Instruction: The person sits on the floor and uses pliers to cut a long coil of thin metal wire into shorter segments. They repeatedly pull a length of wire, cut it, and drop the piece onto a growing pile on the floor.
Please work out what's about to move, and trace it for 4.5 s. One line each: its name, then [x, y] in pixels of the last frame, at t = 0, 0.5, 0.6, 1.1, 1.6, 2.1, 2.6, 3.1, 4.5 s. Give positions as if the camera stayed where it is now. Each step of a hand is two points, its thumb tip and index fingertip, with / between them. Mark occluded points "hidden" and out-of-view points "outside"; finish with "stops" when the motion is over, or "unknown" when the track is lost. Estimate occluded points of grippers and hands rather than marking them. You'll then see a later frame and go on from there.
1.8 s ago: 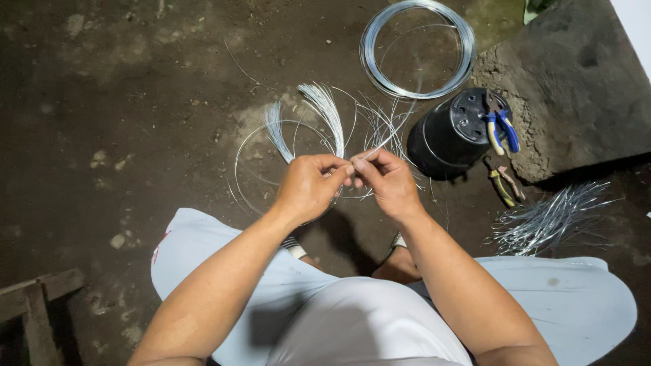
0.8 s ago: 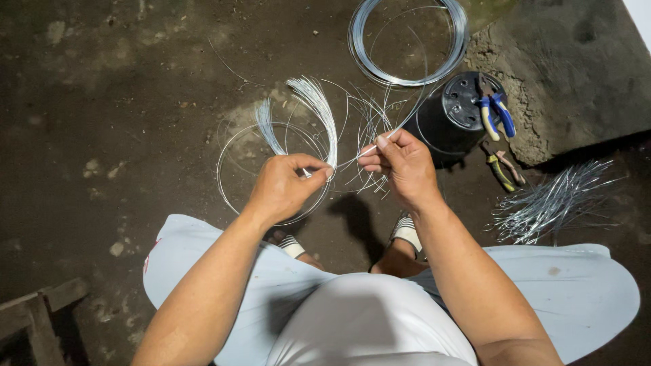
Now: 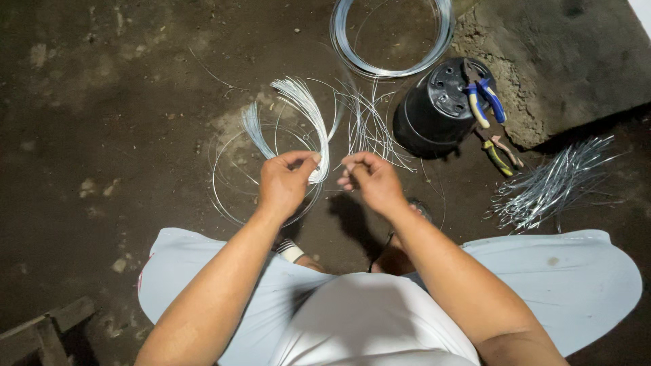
blue and cream handled pliers: [480, 94] [480, 94] [480, 94] [469, 97] [367, 179] [353, 182] [356, 184] [369, 186] [443, 109]
left hand: [317, 158]/[317, 158] [335, 163]/[336, 164] [329, 159]/[330, 160] [328, 159]/[329, 160] [332, 157]/[333, 160] [337, 164]/[336, 167] [338, 168]/[337, 172] [330, 164]/[329, 167] [303, 142]/[305, 142]
right hand: [349, 164]/[343, 163] [330, 193]/[325, 202] [360, 176]/[359, 173] [462, 116]/[494, 94] [362, 190]/[376, 202] [349, 191]/[361, 197] [354, 190]/[359, 193] [366, 194]/[374, 198] [333, 183]/[330, 183]

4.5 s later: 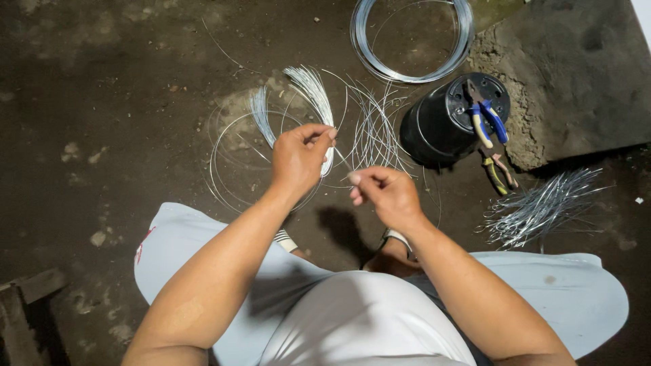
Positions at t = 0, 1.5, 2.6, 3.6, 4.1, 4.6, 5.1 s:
bunch of long thin wire strands: [341, 157] [325, 151] [328, 141] [326, 155] [328, 156] [338, 153] [343, 143]
left hand: [332, 133]/[333, 133] [328, 127]/[332, 130] [315, 149]/[315, 149] [311, 162]/[311, 164] [313, 166]/[311, 165] [323, 161]/[326, 160] [338, 145]/[339, 144]
right hand: [355, 178]/[351, 178] [321, 170]/[312, 156] [384, 97]/[374, 104] [390, 122]/[385, 128] [390, 126]/[384, 132] [390, 114]/[381, 103] [362, 155]/[350, 159]

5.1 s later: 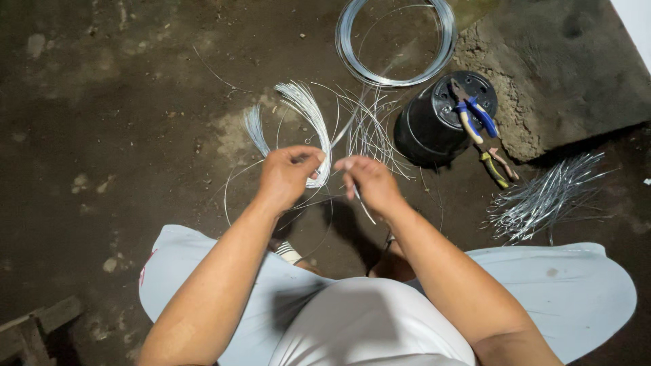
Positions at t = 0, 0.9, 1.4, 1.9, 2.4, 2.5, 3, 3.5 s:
blue and cream handled pliers: [469, 109] [460, 110] [368, 184] [363, 182] [365, 183] [364, 184] [376, 195] [465, 105]
bunch of long thin wire strands: [325, 155] [339, 156] [340, 158] [344, 164] [345, 168] [344, 170] [336, 166] [306, 151]
left hand: [321, 157]/[323, 156] [337, 157]/[338, 158] [340, 158]/[341, 160] [346, 163]/[345, 166] [345, 168]/[343, 173] [345, 170]/[342, 177] [336, 164]/[332, 166] [306, 148]/[305, 146]
right hand: [347, 164]/[336, 169] [460, 133]/[478, 111] [362, 194]/[372, 209] [355, 190]/[367, 196] [361, 190]/[367, 196] [361, 191]/[367, 195] [372, 201]/[375, 210] [458, 115]/[481, 108]

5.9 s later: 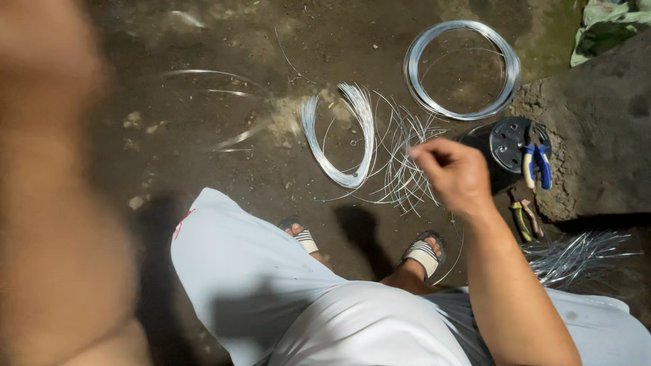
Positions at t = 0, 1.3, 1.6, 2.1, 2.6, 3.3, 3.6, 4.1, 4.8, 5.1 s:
bunch of long thin wire strands: hidden [362, 152] [339, 156] [343, 136] [373, 168] [369, 168] [374, 173] [376, 169] [376, 156] [376, 177]
right hand: [413, 154]/[412, 153] [368, 163]/[361, 144] [343, 176]/[337, 159] [331, 168]/[324, 176] [422, 123]/[410, 130] [417, 146]/[412, 151] [428, 147]/[423, 153] [421, 148]/[415, 155] [398, 164]/[388, 159] [382, 184]/[369, 190]

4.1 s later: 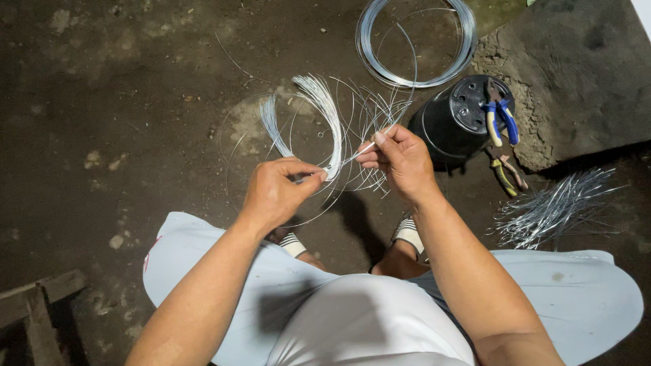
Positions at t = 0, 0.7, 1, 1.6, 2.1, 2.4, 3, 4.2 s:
blue and cream handled pliers: [498, 113] [498, 113] [498, 113] [498, 104] [476, 124] [389, 191] [375, 188] [397, 180]
bunch of long thin wire strands: [338, 166] [335, 152] [343, 172] [351, 159] [351, 161] [356, 161] [358, 169] [332, 152]
left hand: [321, 178]/[320, 171] [329, 158]/[328, 155] [341, 162]/[344, 162] [346, 161]/[348, 160] [349, 163]/[349, 161] [352, 160]/[355, 159] [357, 170]/[356, 170] [333, 148]/[330, 148]
right hand: [380, 134]/[377, 141] [363, 153]/[353, 149] [350, 177]/[340, 185] [477, 133]/[508, 110] [459, 135]/[466, 148] [383, 202]/[381, 212] [368, 198]/[376, 204] [394, 186]/[399, 194]

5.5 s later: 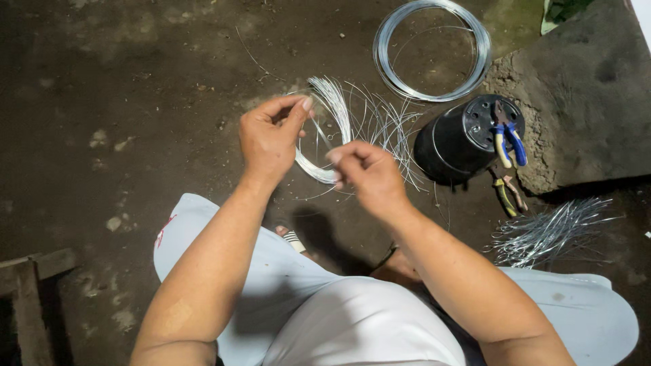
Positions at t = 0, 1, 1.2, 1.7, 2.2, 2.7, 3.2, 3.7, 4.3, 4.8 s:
bunch of long thin wire strands: [320, 133] [348, 138] [344, 140] [290, 116] [355, 89] [337, 125] [343, 131] [351, 131] [356, 139] [357, 150]
left hand: [307, 102]/[309, 98] [340, 135]/[345, 137] [337, 134]/[343, 136] [291, 53]/[297, 61] [304, 122]/[321, 117] [327, 136]/[329, 135] [324, 131]/[328, 139] [336, 141]/[335, 135] [343, 146]/[341, 144] [358, 139]/[360, 140]
right hand: [335, 155]/[329, 156] [349, 144]/[339, 110] [349, 145]/[336, 113] [283, 157]/[275, 163] [356, 66]/[346, 83] [355, 103]/[346, 109] [402, 91]/[396, 98] [404, 95]/[401, 103] [402, 104]/[394, 105] [361, 154]/[354, 160]

